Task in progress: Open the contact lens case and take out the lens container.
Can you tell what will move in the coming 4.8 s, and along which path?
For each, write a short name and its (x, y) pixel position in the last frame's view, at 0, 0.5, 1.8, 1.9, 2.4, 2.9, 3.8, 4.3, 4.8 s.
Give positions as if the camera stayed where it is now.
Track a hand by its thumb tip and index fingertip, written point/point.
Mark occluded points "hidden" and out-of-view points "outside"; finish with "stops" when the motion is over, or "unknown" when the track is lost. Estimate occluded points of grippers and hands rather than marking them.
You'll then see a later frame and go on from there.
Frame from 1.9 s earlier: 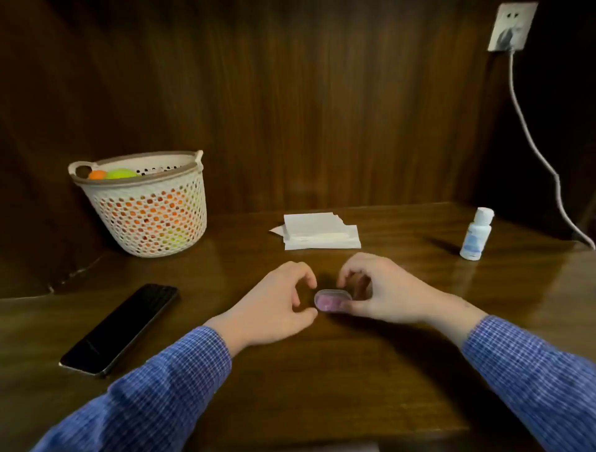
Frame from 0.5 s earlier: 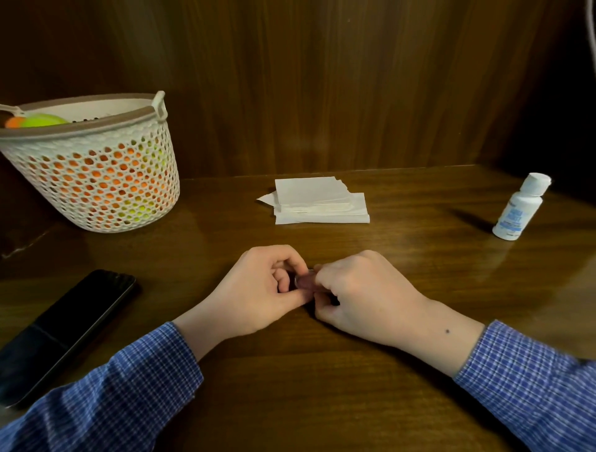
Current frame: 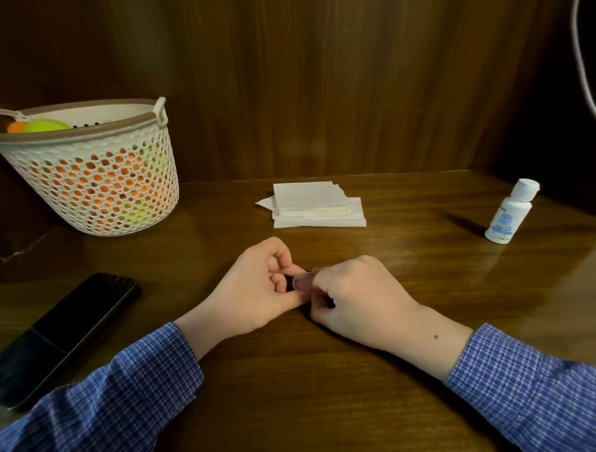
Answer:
clear plastic hinged case: (305, 282) (314, 285) (311, 271) (311, 271) (310, 269) (312, 272) (311, 280) stops
two-well contact lens container: hidden (314, 291) (311, 282) (312, 282) (312, 281) (336, 291) (337, 317) stops
pink round screw cap: hidden (324, 292) (321, 281) (322, 281) (321, 281) (347, 290) (349, 316) stops
pink round screw cap: hidden (304, 289) (302, 282) (302, 282) (301, 280) (325, 292) (326, 316) stops
left hand: (305, 295)/(293, 270) (307, 302)/(297, 259) (314, 294)/(288, 243) (314, 294)/(288, 243) (313, 296)/(290, 246) (310, 295)/(299, 245) (307, 294)/(301, 262) (307, 289)/(310, 278) (300, 282)/(307, 280)
right hand: (309, 292)/(323, 302) (320, 268)/(312, 267) (313, 281)/(319, 279) (313, 282)/(319, 280) (315, 279)/(321, 278) (339, 289)/(337, 282) (323, 271)/(315, 264) (321, 284)/(314, 275) (317, 283)/(311, 275)

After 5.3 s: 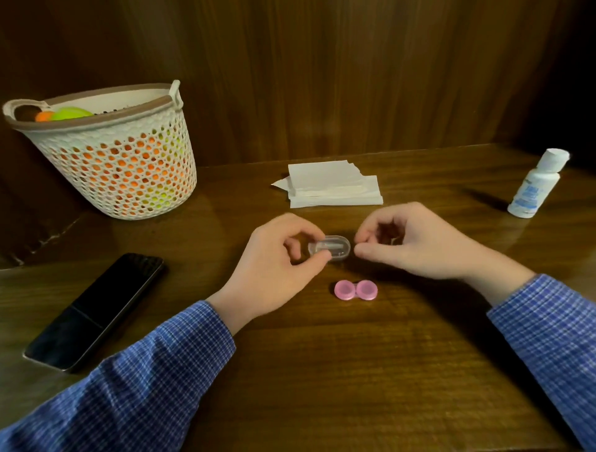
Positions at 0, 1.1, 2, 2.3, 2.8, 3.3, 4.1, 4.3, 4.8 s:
two-well contact lens container: (356, 291) (330, 290) (329, 288) (328, 290) (332, 296) stops
pink round screw cap: (367, 290) (340, 289) (337, 285) (338, 286) (340, 289) stops
pink round screw cap: (345, 290) (322, 287) hidden hidden hidden (325, 294) stops
left hand: (326, 253)/(327, 236) (327, 296)/(327, 295) (329, 295)/(327, 294) (329, 299)/(329, 297) stops
right hand: (354, 248)/(352, 244) (324, 301)/(334, 294) (329, 298)/(335, 291) (325, 303)/(330, 288) (334, 306)/(339, 305) (329, 304)/(335, 294) (329, 305)/(333, 298) (331, 305)/(340, 299) (333, 304)/(340, 299)

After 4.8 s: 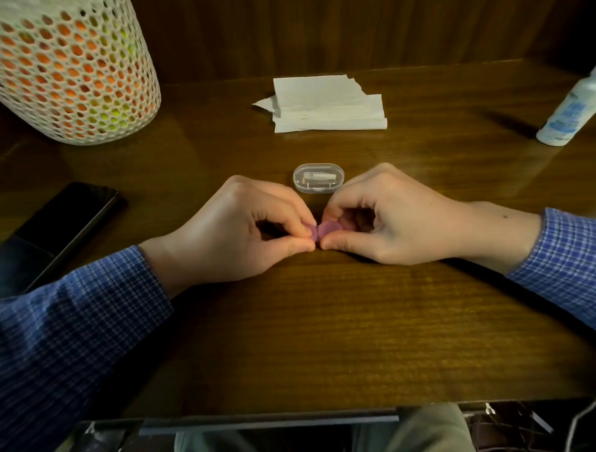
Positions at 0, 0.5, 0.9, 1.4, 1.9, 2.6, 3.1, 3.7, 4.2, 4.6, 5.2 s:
two-well contact lens container: (317, 232) (312, 232) (312, 223) (311, 188) (317, 204) (316, 195) (323, 225) stops
pink round screw cap: (329, 229) (326, 229) (326, 223) (326, 188) (333, 205) (330, 195) (336, 221) stops
pink round screw cap: (309, 231) (300, 232) (298, 219) hidden hidden hidden (312, 227) stops
left hand: (313, 241)/(314, 236) (306, 242)/(318, 227) (295, 202)/(292, 236) (309, 171)/(290, 218) (316, 181)/(297, 224) (311, 172)/(294, 218) (315, 216)/(312, 209) (321, 235)/(328, 223) (321, 237)/(324, 225) (321, 238)/(330, 209) (322, 236)/(342, 211)
right hand: (317, 242)/(326, 236) (305, 244)/(340, 236) (295, 229)/(344, 239) (283, 191)/(343, 217) (295, 207)/(348, 230) (293, 201)/(342, 215) (312, 230)/(342, 230) (321, 233)/(327, 226) (327, 239)/(323, 196) (327, 240)/(322, 190) (323, 235)/(320, 185)

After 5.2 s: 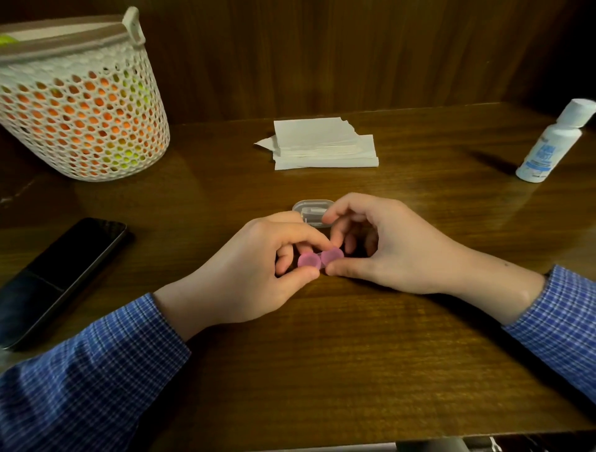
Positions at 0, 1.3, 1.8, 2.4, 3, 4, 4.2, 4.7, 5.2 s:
left hand: (320, 270)/(339, 246) (319, 272)/(321, 268) (314, 274)/(321, 267) (316, 274)/(320, 269) (317, 274)/(321, 269) (316, 273)/(318, 271) stops
right hand: (321, 269)/(318, 222) (329, 267)/(328, 233) (320, 277)/(333, 263) (323, 275)/(334, 263) (331, 276)/(330, 268) (325, 271)/(337, 263) (330, 273)/(332, 264) (332, 276)/(343, 271) (331, 273)/(338, 268)

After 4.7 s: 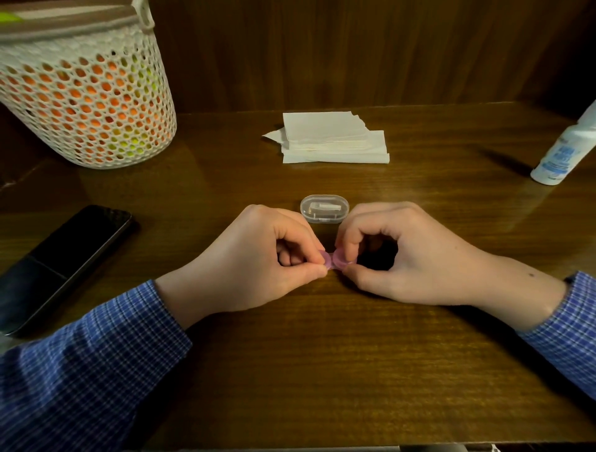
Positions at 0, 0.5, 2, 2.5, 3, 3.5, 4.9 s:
pink round screw cap: (344, 258) (345, 259) (363, 224) hidden hidden hidden hidden
pink round screw cap: (324, 259) (324, 260) (326, 260) (320, 260) (333, 269) (341, 264) (342, 261)
left hand: (324, 270)/(327, 268) (323, 269)/(325, 269) (323, 270)/(326, 268) (323, 263)/(326, 237) (319, 264)/(322, 223) (331, 264)/(329, 217) (328, 270)/(331, 233)
right hand: (341, 274)/(352, 269) (340, 271)/(347, 266) (357, 229)/(359, 219) (345, 282)/(370, 255) (346, 264)/(355, 255) (329, 284)/(336, 257) (324, 277)/(333, 266)

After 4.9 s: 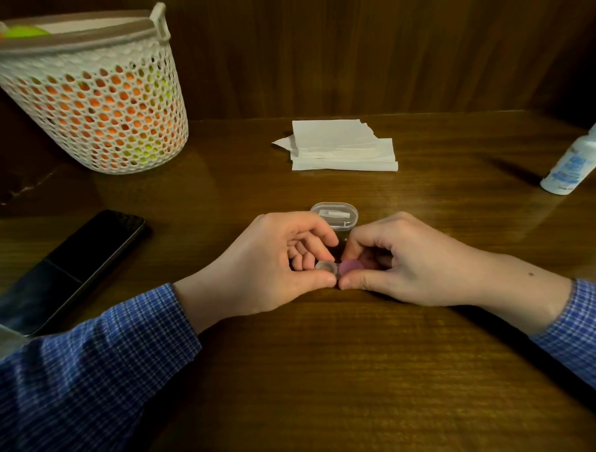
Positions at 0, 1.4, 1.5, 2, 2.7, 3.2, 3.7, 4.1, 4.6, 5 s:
right hand: (334, 285)/(343, 274) (342, 280)/(339, 245) (344, 278)/(340, 247) (343, 277)/(341, 246) (346, 277)/(343, 250) (348, 279)/(343, 262) (348, 280)/(349, 272) (346, 281)/(349, 273) stops

